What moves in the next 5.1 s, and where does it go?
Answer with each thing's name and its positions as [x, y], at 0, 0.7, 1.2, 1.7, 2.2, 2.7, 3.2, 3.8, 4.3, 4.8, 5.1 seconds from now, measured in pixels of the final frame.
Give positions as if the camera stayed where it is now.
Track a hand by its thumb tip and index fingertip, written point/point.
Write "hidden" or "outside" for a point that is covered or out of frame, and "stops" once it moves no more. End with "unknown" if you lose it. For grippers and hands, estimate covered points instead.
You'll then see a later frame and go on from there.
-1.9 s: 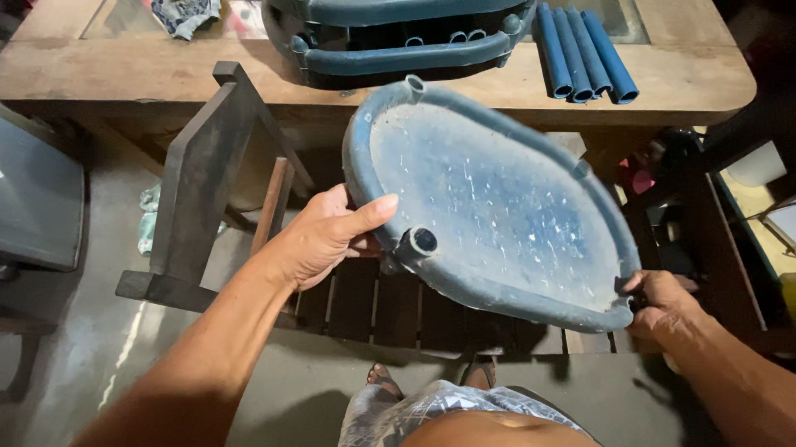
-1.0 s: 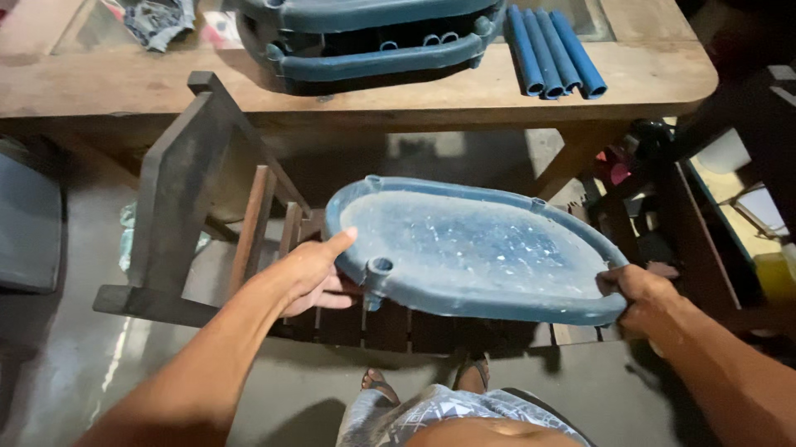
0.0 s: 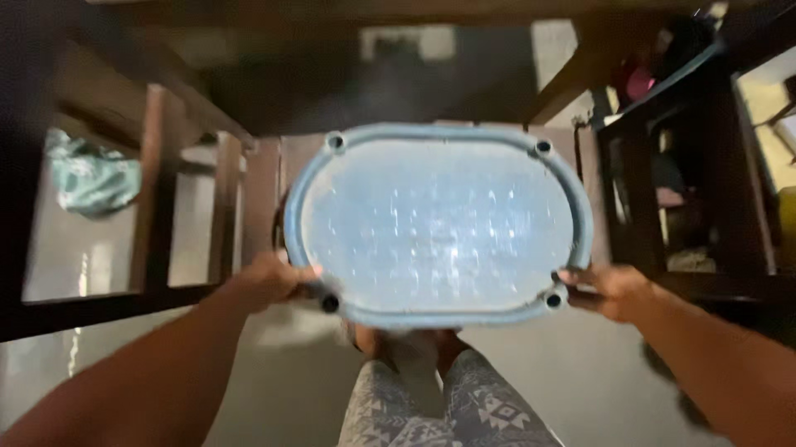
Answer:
blue plastic tube: outside outside outside outside outside outside outside [418, 149] [284, 204] [217, 262] [159, 375]
left hand: [321, 272]/[314, 281] [324, 272]/[313, 273] [327, 263]/[301, 255] [322, 268]/[317, 284] [299, 297]/[292, 303] [281, 303]/[273, 295] [321, 248]/[329, 278] [393, 80]/[396, 35] [331, 244]/[340, 150] [267, 294]/[286, 251] [234, 253]/[302, 295]
right hand: [564, 277]/[563, 275] [548, 264]/[550, 267] [543, 255]/[548, 263] [542, 262]/[545, 261] [647, 52]/[666, 36] outside [739, 16]/[718, 12] [504, 270]/[471, 268] [353, 200]/[421, 76] [256, 195]/[298, 218] [313, 126]/[310, 181]

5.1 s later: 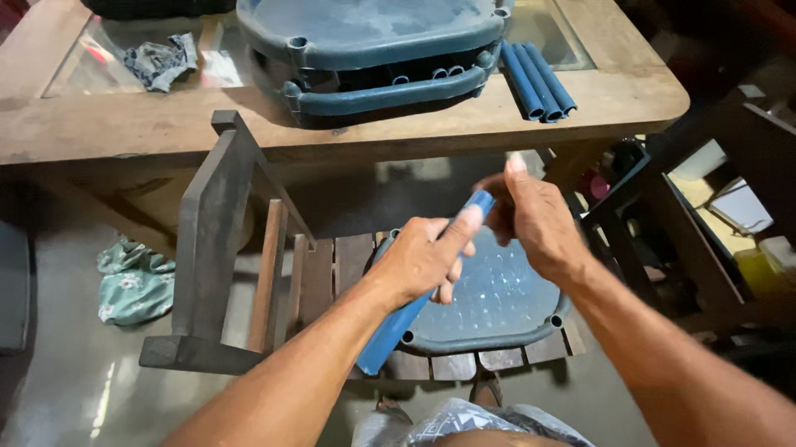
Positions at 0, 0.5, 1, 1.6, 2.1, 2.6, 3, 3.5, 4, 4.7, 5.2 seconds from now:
blue plastic tube: [425, 283] [421, 283] [436, 236] [427, 200] [397, 202] [407, 217] [461, 231] [588, 212] [586, 197] [571, 190] [555, 197]
left hand: [476, 212]/[469, 258] [463, 194]/[468, 258] [381, 160]/[389, 177] [393, 198]/[413, 193] [344, 189]/[369, 191] [353, 204]/[380, 206] [410, 205]/[420, 216] [454, 258]/[455, 266] [461, 270]/[460, 279] [466, 266]/[464, 274] [484, 275]/[477, 283]
right hand: [501, 167]/[478, 198] [491, 180]/[487, 212] [456, 246]/[436, 259] [528, 201]/[513, 184] [487, 252]/[460, 213] [490, 248]/[487, 188] [499, 236]/[492, 243] [589, 224]/[593, 212] [585, 206]/[589, 193] [562, 191]/[562, 187] [547, 190]/[544, 181]

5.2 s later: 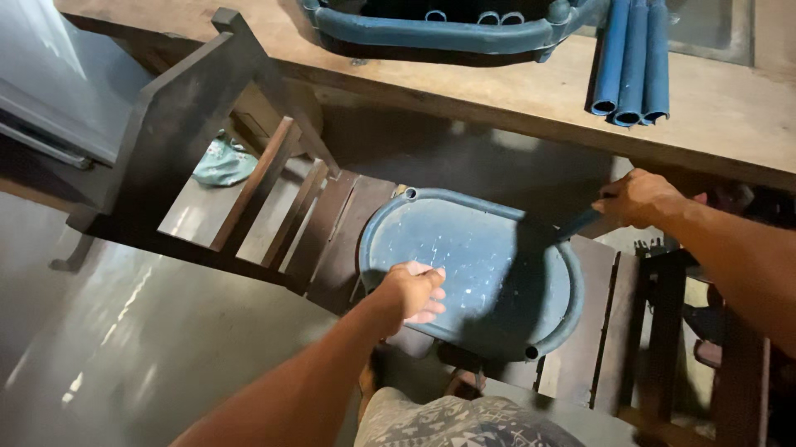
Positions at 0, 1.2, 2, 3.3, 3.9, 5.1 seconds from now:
blue plastic tube: [657, 60] [657, 60] [643, 60] [442, 184] [352, 247] [294, 195]
left hand: [441, 273]/[439, 278] [442, 311]/[439, 316] [415, 293]/[414, 299] [485, 242]/[467, 236] [408, 87]/[405, 129] [371, 229]/[393, 179]
right hand: [596, 208]/[603, 196] [586, 208]/[595, 200] [631, 108]/[650, 131] [483, 284]/[477, 278] [361, 237]/[381, 239] [373, 224]/[397, 183]

